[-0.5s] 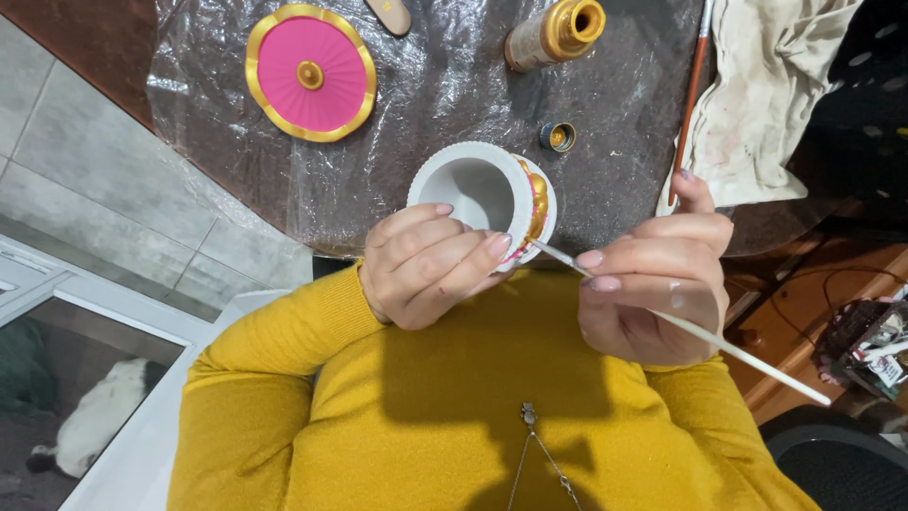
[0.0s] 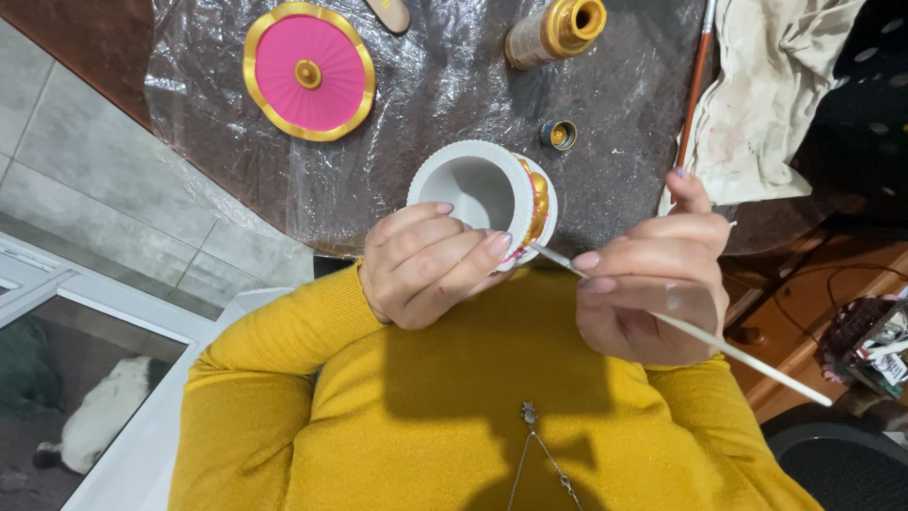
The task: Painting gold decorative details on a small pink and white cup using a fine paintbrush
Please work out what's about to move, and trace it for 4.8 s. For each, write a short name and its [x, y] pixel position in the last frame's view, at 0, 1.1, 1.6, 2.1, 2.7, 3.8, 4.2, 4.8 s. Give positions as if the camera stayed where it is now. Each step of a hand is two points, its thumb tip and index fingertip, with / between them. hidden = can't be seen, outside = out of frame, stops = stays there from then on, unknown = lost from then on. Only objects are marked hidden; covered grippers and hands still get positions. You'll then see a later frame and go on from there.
fine white-handled paintbrush: [681, 324] [689, 315] [699, 313] [703, 308] [704, 327] stops
left hand: [504, 265]/[499, 243] [505, 269]/[499, 246] [505, 270]/[499, 247] [491, 258]/[494, 257] [479, 288]/[491, 300] [479, 288]/[494, 297] stops
right hand: [594, 275]/[594, 293] [602, 273]/[604, 279] [614, 269]/[617, 276] [615, 265]/[621, 274] [621, 298]/[619, 313] [613, 295]/[612, 307] stops

